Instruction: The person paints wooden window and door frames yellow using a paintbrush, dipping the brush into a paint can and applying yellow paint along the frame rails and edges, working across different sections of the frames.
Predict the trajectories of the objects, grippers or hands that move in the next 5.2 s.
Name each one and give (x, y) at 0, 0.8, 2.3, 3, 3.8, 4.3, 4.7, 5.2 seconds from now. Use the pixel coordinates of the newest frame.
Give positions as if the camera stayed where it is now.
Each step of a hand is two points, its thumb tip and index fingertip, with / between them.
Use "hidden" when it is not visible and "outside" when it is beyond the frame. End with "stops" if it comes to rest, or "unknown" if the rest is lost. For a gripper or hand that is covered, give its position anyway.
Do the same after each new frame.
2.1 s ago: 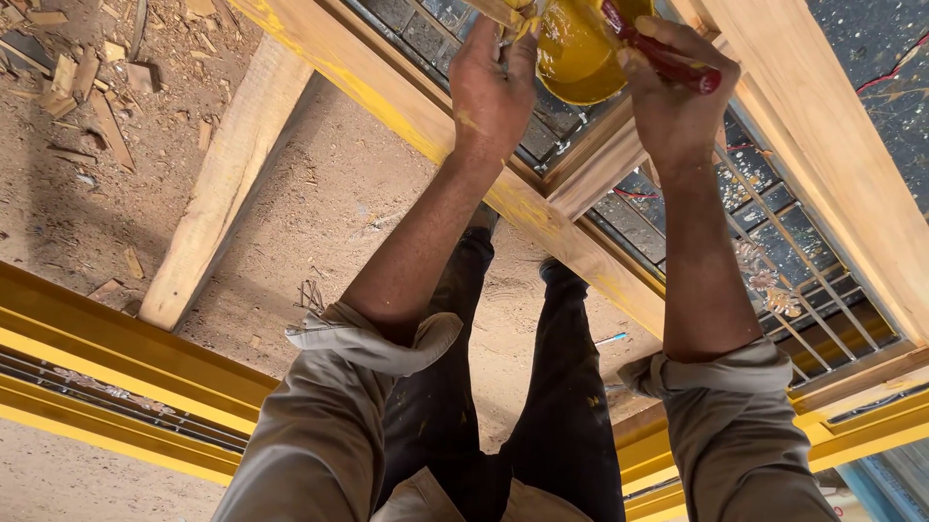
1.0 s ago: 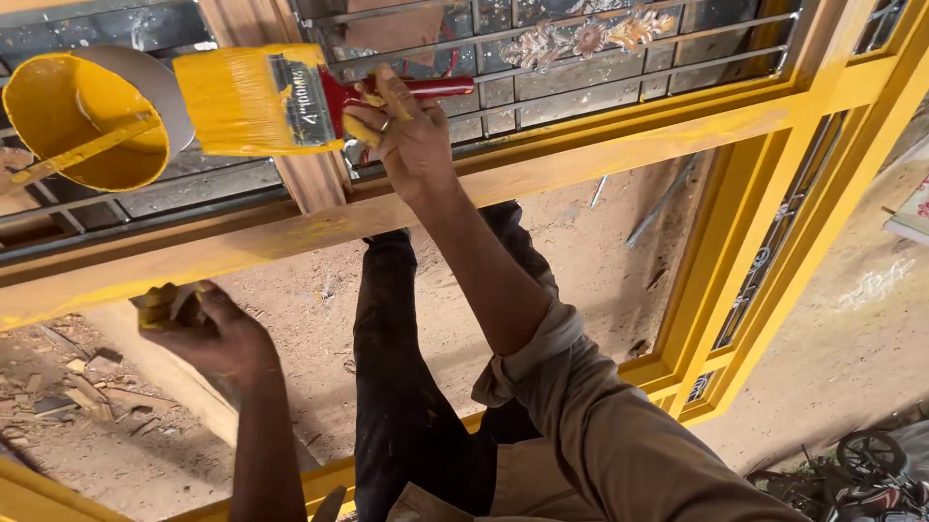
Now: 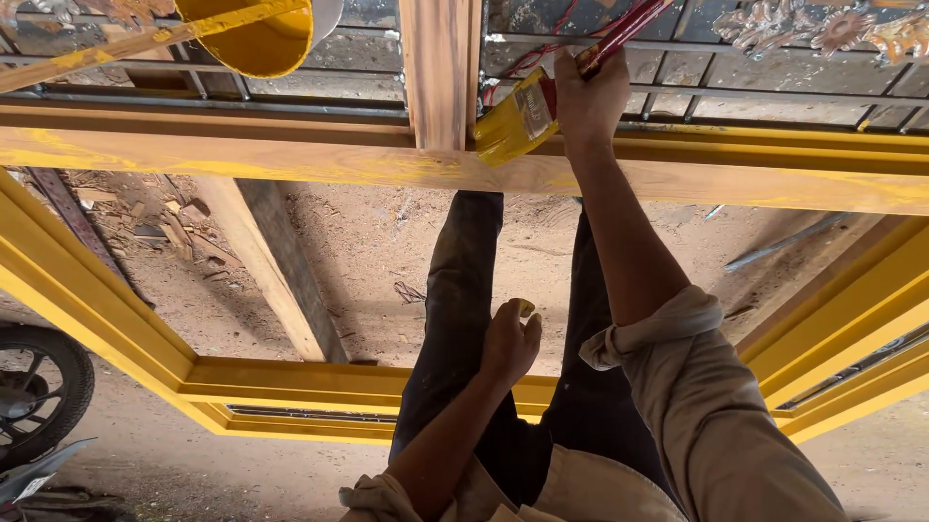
red-handled paintbrush: (559, 87) (644, 100) outside (726, 102) (696, 96) outside (584, 117) outside
small yellow-stained rag: (523, 310) (523, 302) (529, 295) (526, 296) (520, 302) (519, 302) (554, 304) (539, 291)
left hand: (539, 316)/(529, 307) (534, 303)/(527, 296) (544, 299)/(536, 294) (542, 298)/(532, 293) (539, 305)/(526, 298) (532, 306)/(519, 300) (570, 307)/(559, 300) (552, 294)/(544, 292)
right hand: (565, 48)/(584, 55) (627, 79)/(653, 70) outside (711, 81)/(737, 79) (695, 85)/(717, 82) outside (583, 112)/(608, 97) outside

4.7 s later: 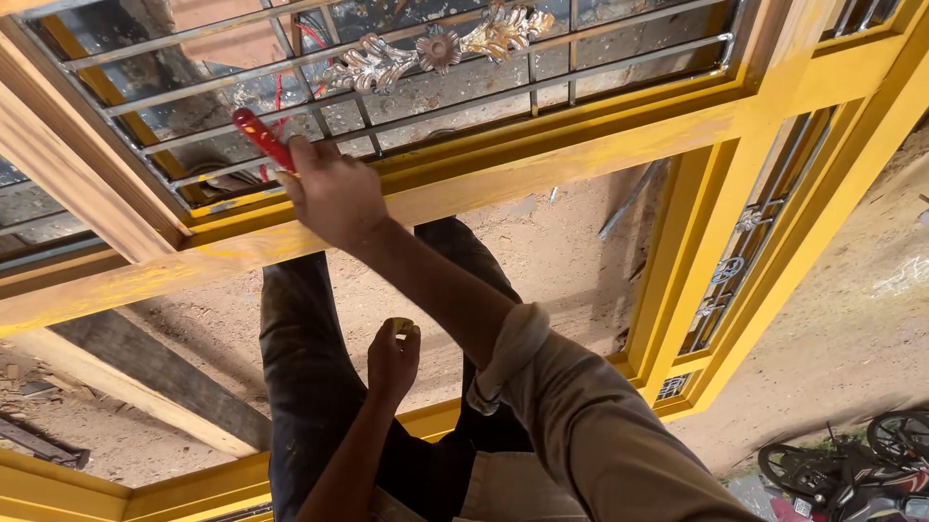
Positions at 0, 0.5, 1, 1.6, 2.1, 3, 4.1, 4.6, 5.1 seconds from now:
red-handled paintbrush: (298, 171) (647, 88) (325, 165) (298, 181) (310, 153) (293, 160) (482, 145) (516, 123) (587, 104)
small yellow-stained rag: (402, 329) (386, 323) (387, 324) (384, 326) (386, 322) (375, 321) (354, 341) stops
left hand: (414, 327)/(408, 324) (397, 321)/(395, 322) (394, 319)/(396, 320) (395, 323)/(397, 322) (395, 322)/(398, 322) (389, 317)/(393, 318) (366, 334)/(366, 335) stops
right hand: (293, 168)/(310, 148) (628, 82)/(642, 75) (313, 142)/(332, 144) (287, 149)/(308, 148) (291, 131)/(310, 134) (290, 136)/(312, 133) (475, 115)/(490, 116) (515, 109)/(524, 104) (569, 80)/(582, 84)

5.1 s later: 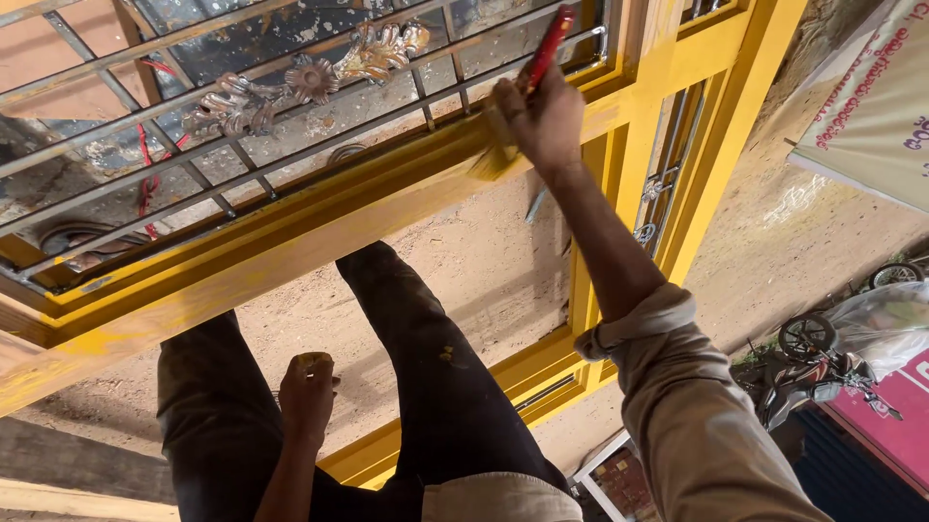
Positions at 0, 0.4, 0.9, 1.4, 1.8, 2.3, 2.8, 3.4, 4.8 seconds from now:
red-handled paintbrush: (518, 104) (643, 44) (202, 203) outside outside outside (1, 112) (116, 107) (252, 205)
small yellow-stained rag: (314, 364) (317, 365) (323, 356) (333, 356) (312, 360) (300, 356) (289, 356) (269, 357) (264, 376)
left hand: (329, 357)/(328, 359) (331, 355)/(328, 358) (334, 349)/(335, 352) (336, 348)/(341, 349) (315, 353)/(320, 352) (306, 354)/(313, 353) (297, 350)/(303, 348) (292, 359)/(276, 351) (285, 380)/(263, 359)
right hand: (499, 82)/(511, 85) (626, 33)/(646, 24) (193, 196)/(215, 180) outside outside outside outside (182, 79)/(183, 73) (244, 179)/(253, 188)

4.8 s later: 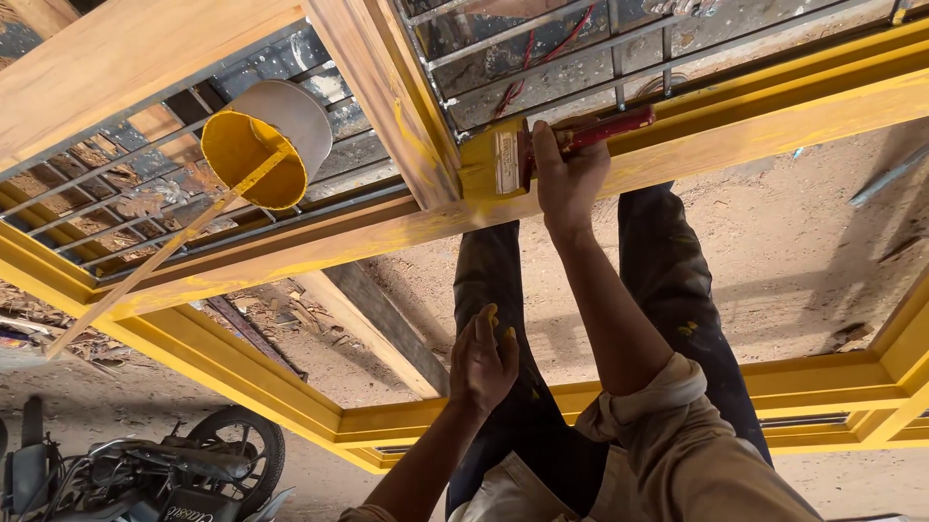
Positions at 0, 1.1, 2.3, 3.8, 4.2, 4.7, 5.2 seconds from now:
red-handled paintbrush: (537, 152) (489, 37) (527, 110) (579, 86) (633, 104) (666, 115) (601, 95)
small yellow-stained rag: (492, 319) (494, 321) (488, 306) (490, 311) (491, 312) (480, 324) (464, 322)
left hand: (510, 329)/(494, 303) (510, 334)/(495, 305) (503, 325)/(488, 298) (506, 325)/(490, 298) (507, 326)/(490, 298) (498, 336)/(480, 310) (479, 333)/(462, 309)
right hand: (539, 123)/(543, 134) (506, 18)/(515, 31) (523, 118)/(539, 114) (588, 41)/(596, 49) (618, 72)/(632, 75) (672, 90)/(686, 86) unknown

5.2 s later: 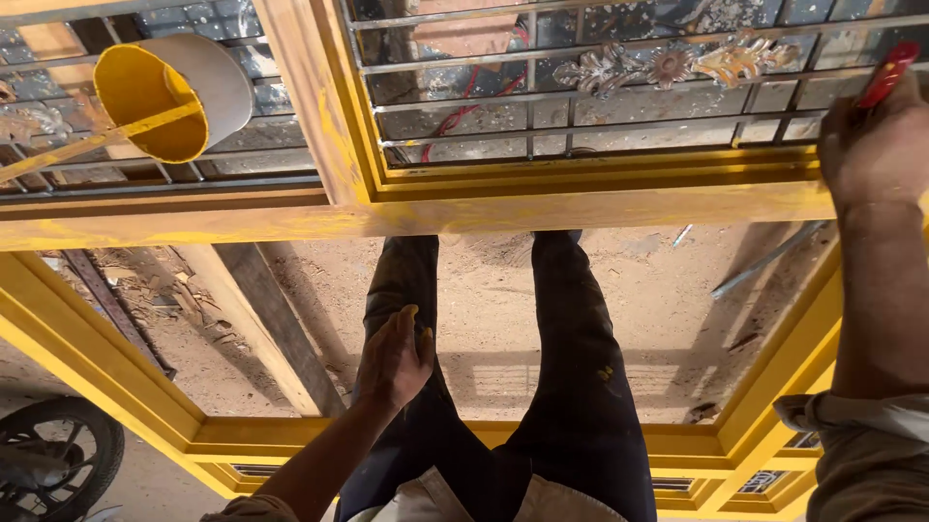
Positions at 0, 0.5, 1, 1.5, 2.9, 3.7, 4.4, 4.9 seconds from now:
red-handled paintbrush: (556, 95) (448, 48) outside outside outside (396, 18) (454, 122) (457, 18)

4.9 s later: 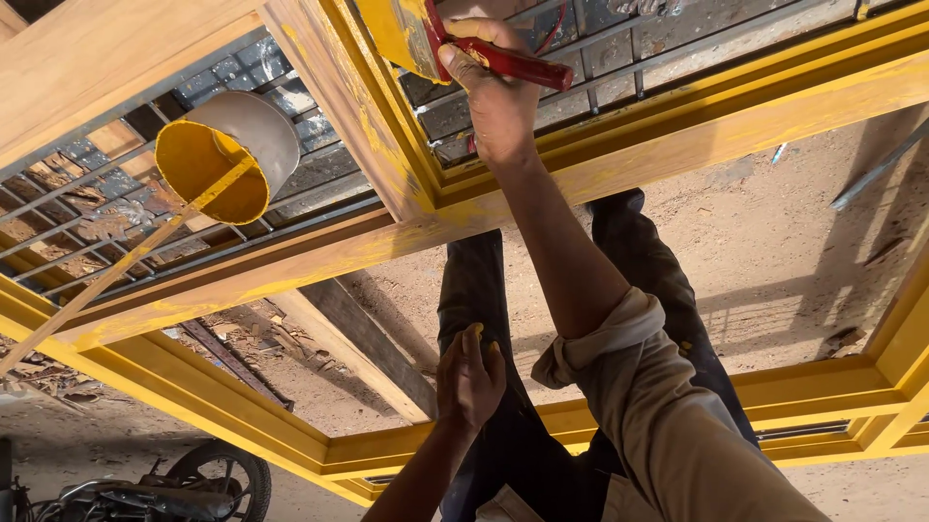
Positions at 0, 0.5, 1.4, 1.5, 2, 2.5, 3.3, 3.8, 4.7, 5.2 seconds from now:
red-handled paintbrush: (443, 41) (427, 30) (442, 103) (410, 50) (471, 146) (570, 120) (884, 11) (621, 125) (318, 86) (346, 37)
small yellow-stained rag: (478, 334) (478, 335) (479, 327) (479, 330) (479, 336) (484, 337) (457, 361) (459, 359) (466, 350) (468, 342)
left hand: (494, 344)/(479, 323) (494, 345)/(480, 325) (494, 340)/(480, 320) (496, 341)/(481, 321) (496, 346)/(479, 326) (497, 347)/(481, 326) (473, 368)/(453, 351) (480, 366)/(458, 349) (481, 360)/(463, 343) (485, 356)/(467, 338)
right hand: (448, 48)/(460, 23) (432, 30)/(443, 8) (453, 81)/(454, 84) (438, 32)/(436, 36) (471, 118)/(474, 115) (560, 101)/(567, 103) outside (650, 120)/(656, 105) (331, 90)/(313, 73) (352, 19)/outside

